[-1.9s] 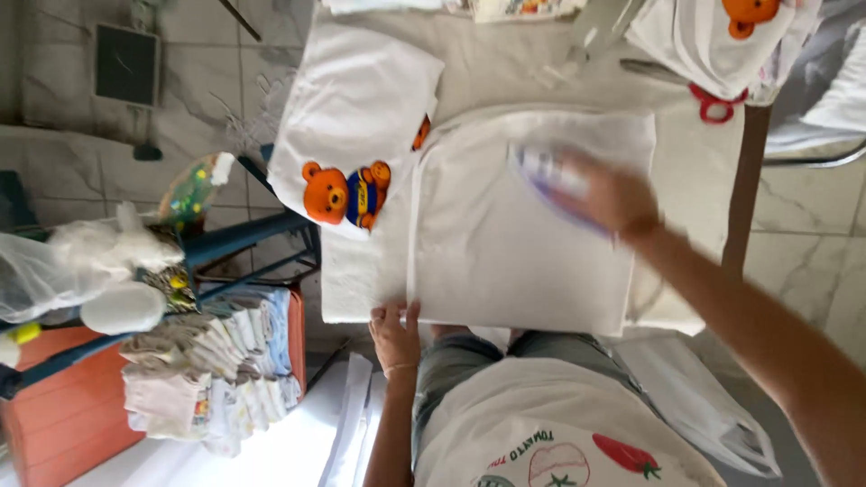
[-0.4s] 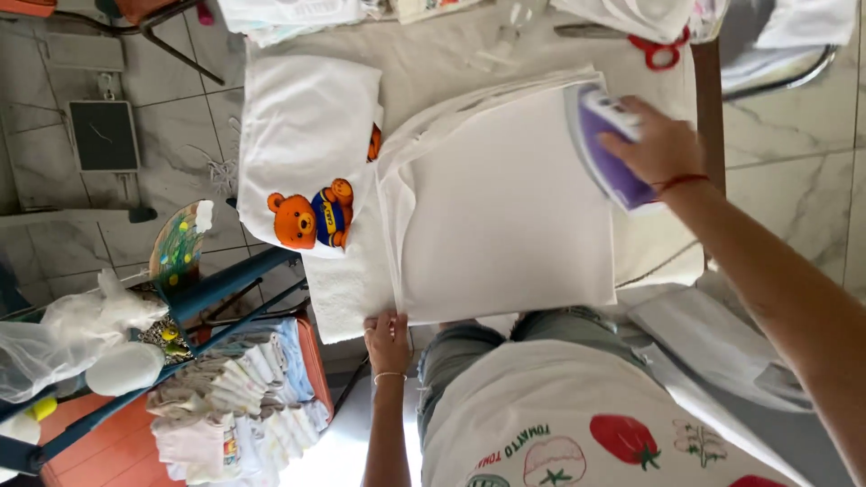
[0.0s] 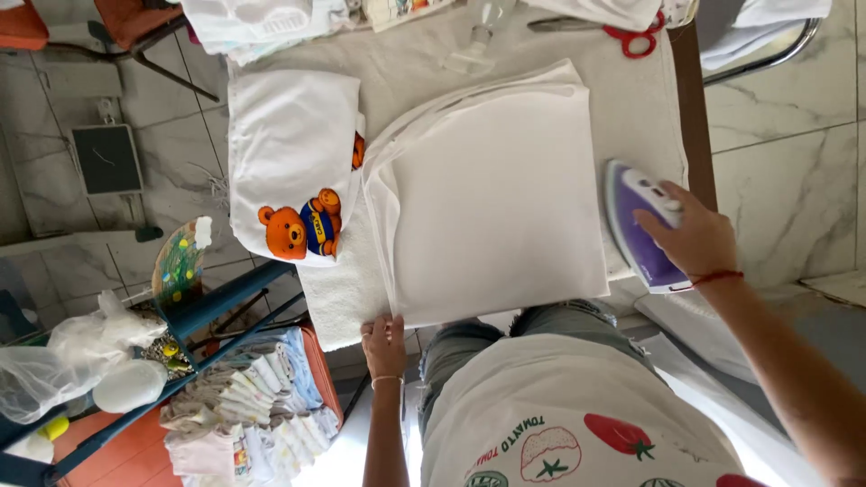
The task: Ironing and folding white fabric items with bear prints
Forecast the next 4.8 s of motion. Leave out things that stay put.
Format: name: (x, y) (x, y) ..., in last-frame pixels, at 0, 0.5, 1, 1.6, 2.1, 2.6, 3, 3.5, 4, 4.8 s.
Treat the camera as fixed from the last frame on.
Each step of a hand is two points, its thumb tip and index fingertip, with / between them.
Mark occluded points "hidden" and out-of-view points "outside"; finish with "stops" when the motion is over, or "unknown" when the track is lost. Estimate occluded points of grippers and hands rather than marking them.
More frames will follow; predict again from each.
purple and white iron: (649, 226) (665, 188) stops
white cloth with red-and-white-shirted bear: (490, 200) (490, 200) (490, 200) (493, 248) (487, 234) (488, 229) (482, 234) (488, 233) (479, 235) (480, 236)
left hand: (400, 317)/(397, 322) (458, 254)/(462, 227) (429, 339)/(431, 291) (392, 316)/(394, 315) (363, 236)/(362, 241) (425, 285)/(406, 254) (398, 252)/(379, 247) (429, 280)/(399, 234) (381, 224)/(357, 225) (383, 282)/(361, 258)
right hand: (640, 211)/(664, 181) (600, 234)/(618, 202) (599, 291)/(571, 262) (625, 252)/(613, 251) (581, 163)/(594, 172) (553, 205)/(571, 205) (555, 194)/(570, 188) (559, 201)/(568, 199) (559, 167)/(574, 140) (528, 232)/(541, 192)

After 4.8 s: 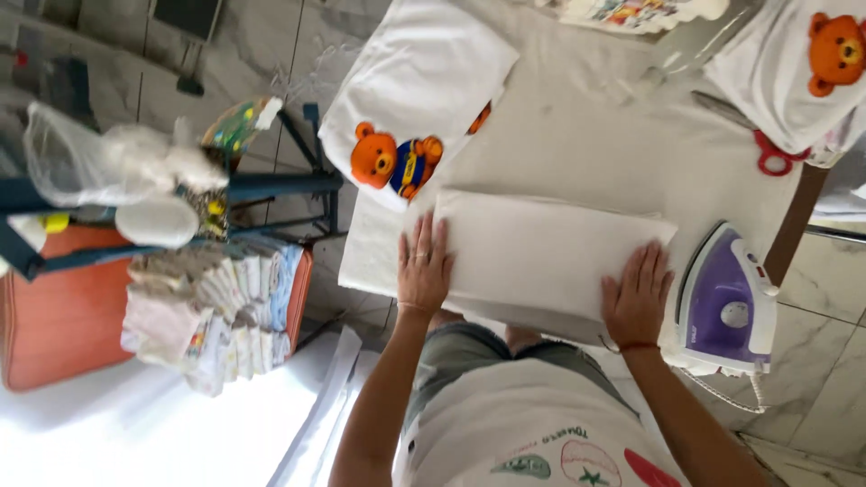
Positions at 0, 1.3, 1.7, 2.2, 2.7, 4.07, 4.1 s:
purple and white iron: (727, 300) (718, 294) (718, 294) (719, 301) (488, 266) (732, 288) (732, 288)
white cloth with red-and-white-shirted bear: (544, 257) (544, 257) (544, 257) (544, 257) (544, 257) (592, 267) (593, 262)
left hand: (452, 255)/(447, 223) (492, 273)/(493, 264) (495, 269)/(498, 255) (435, 258)/(440, 246) (432, 280)/(415, 275) (569, 291)/(582, 279) (571, 280)/(586, 266)
right hand: (603, 278)/(637, 250) (724, 300)/(762, 280) (725, 299)/(765, 280) (717, 294)/(756, 280) (482, 277)/(483, 252) (645, 252)/(649, 239) (647, 248)/(645, 237)

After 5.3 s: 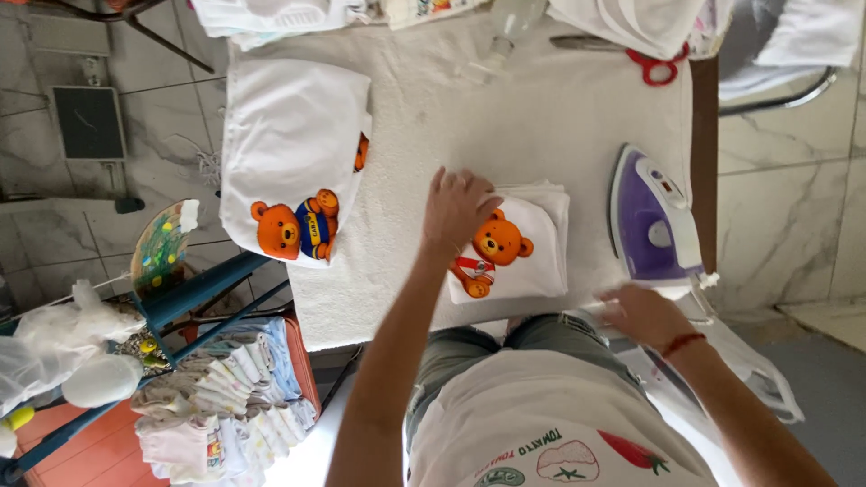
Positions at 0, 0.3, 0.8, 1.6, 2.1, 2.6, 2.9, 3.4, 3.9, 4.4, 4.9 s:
purple and white iron: (655, 221) (655, 221) (655, 221) (655, 221) (655, 221) (655, 221) (655, 221) (655, 221) (655, 221) (614, 241) (506, 271)
left hand: (498, 202)/(488, 189) (499, 209)/(486, 198) (480, 191)/(472, 193) (474, 202)/(462, 189) (476, 191)/(471, 176) (504, 253)/(495, 210) (520, 278)/(512, 233) (517, 268)/(509, 214) (489, 268)/(479, 230) (436, 310)/(433, 312) (450, 309)/(439, 308)
right hand: (604, 310)/(607, 302) (534, 213)/(538, 207) (534, 225)/(541, 215) (533, 214)/(520, 216) (533, 224)/(514, 205) (512, 282)/(539, 237) (526, 221)/(533, 211) (495, 232)/(501, 232) (567, 287)/(578, 258) (588, 256)/(606, 217) (482, 305)/(473, 268)

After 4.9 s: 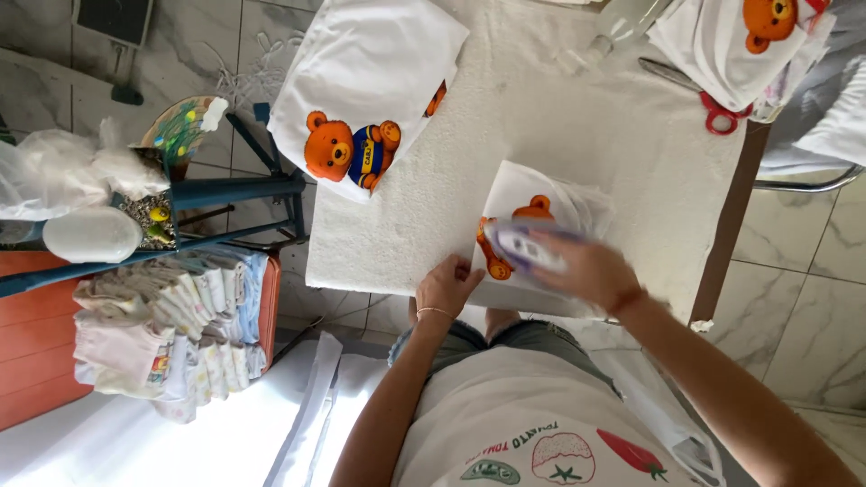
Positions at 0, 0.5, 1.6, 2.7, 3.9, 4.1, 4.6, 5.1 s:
purple and white iron: (544, 254) (665, 291) (673, 266) (693, 234) stops
white cloth with red-and-white-shirted bear: (541, 219) (545, 233) (723, 46) stops
white cloth with blue-shirted bear: (368, 89) (368, 89) (368, 89) (317, 70) (517, 246) stops
left hand: (484, 273)/(468, 272) (514, 238)/(487, 226) (671, 90)/(687, 50) (320, 123)/(316, 118) (442, 247)/(426, 216) (447, 236)/(428, 215) (459, 239)/(456, 242) (479, 251)/(486, 214)
right hand: (532, 269)/(531, 233) (664, 284)/(692, 259) (725, 248)/(740, 233) (594, 227)/(596, 205) (592, 247)/(609, 213) (593, 234)/(616, 194) (609, 230)/(613, 222) (606, 223)/(611, 212)

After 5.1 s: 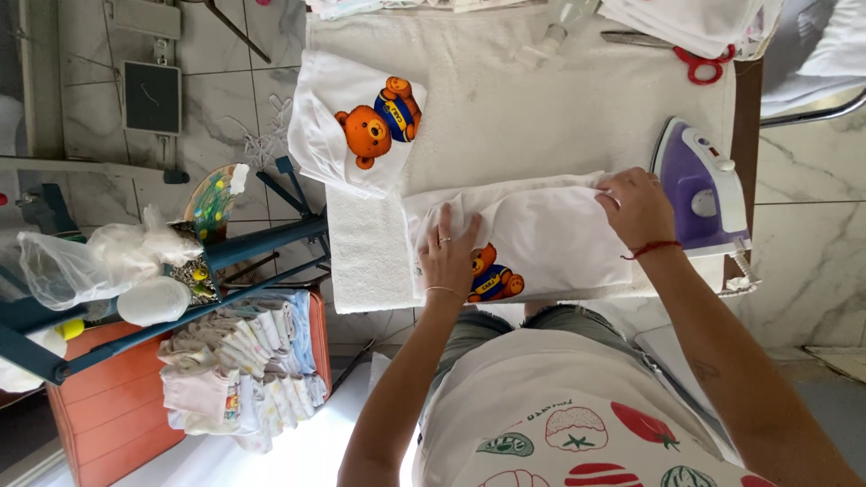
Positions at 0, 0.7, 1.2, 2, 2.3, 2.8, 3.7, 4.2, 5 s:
white cloth with blue-shirted bear: (522, 241) (522, 256) (511, 372) (435, 470) (461, 444) (530, 383) (530, 462) (542, 455) (531, 448)
left hand: (476, 251)/(473, 215) (497, 327)/(497, 321) outside outside outside (451, 424)/(451, 415) outside outside outside
right hand: (599, 199)/(602, 188) (609, 251)/(607, 246) (587, 365)/(590, 367) outside outside (552, 462)/(572, 457) outside (660, 477)/(656, 456) outside

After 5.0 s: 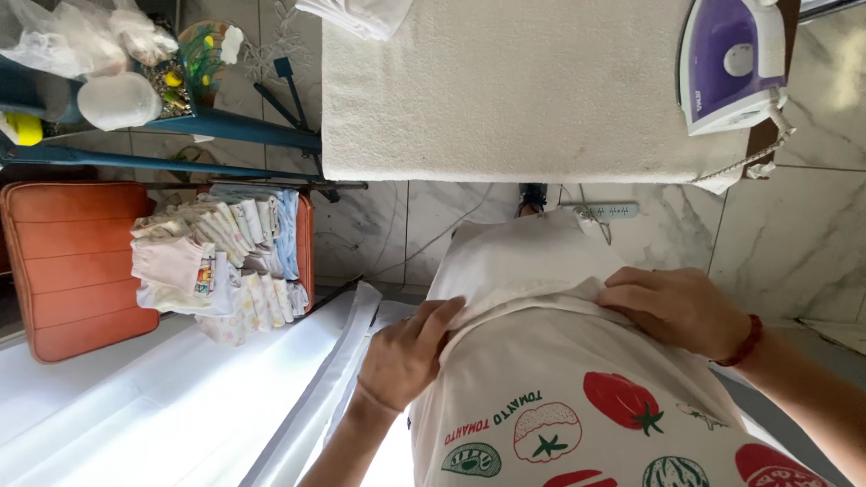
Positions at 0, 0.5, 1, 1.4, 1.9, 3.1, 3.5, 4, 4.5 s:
white cloth with blue-shirted bear: (521, 268) (537, 268) (539, 261) (534, 262) (528, 249) (521, 46) (514, 66) (527, 65) (521, 74)
left hand: (455, 325)/(456, 305) (481, 308)/(490, 303) (486, 311)/(475, 298) (443, 332)/(441, 340) (387, 312)/(372, 303) (408, 142)/(399, 140) (404, 145)/(394, 152) (420, 154)/(404, 158) (515, 59)/(506, 62)
right hand: (614, 306)/(600, 297) (627, 326)/(608, 306) (629, 305)/(618, 292) (639, 297)/(630, 279) (685, 273)/(676, 240) (586, 126)/(612, 122) (614, 146)/(624, 157) (641, 134)/(662, 127) (642, 146)/(654, 151)

